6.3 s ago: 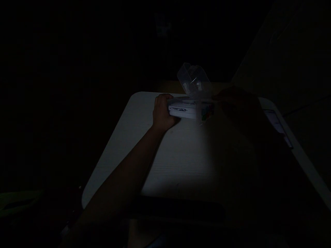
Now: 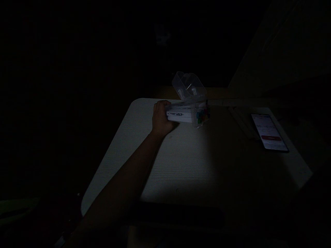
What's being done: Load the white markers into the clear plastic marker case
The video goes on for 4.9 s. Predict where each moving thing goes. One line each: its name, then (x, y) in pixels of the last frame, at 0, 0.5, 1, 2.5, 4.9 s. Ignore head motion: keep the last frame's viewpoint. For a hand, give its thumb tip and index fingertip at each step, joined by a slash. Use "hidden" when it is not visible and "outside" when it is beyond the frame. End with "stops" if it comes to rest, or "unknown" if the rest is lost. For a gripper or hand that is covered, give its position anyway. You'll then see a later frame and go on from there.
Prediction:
white marker: hidden hidden (210, 106) (195, 106) hidden

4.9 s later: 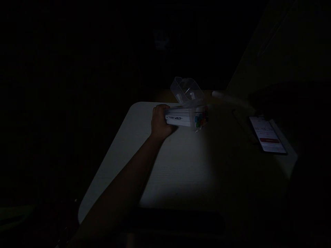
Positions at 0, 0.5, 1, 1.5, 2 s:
white marker with red cap: hidden hidden (211, 112) (198, 112) (186, 112)

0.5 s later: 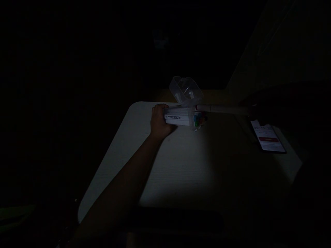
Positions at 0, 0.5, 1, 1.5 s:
white marker with red cap: hidden (210, 111) (197, 111) (185, 112)

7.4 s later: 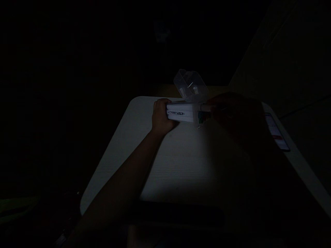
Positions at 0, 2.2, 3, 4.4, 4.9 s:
clear plastic marker case: (185, 111) (190, 107) (199, 108) stops
left hand: (176, 118)/(170, 104) (187, 125)/(180, 105) (192, 134)/(190, 118) stops
right hand: (212, 109)/(206, 103) (206, 108)/(204, 89) (205, 106)/(216, 82) unknown

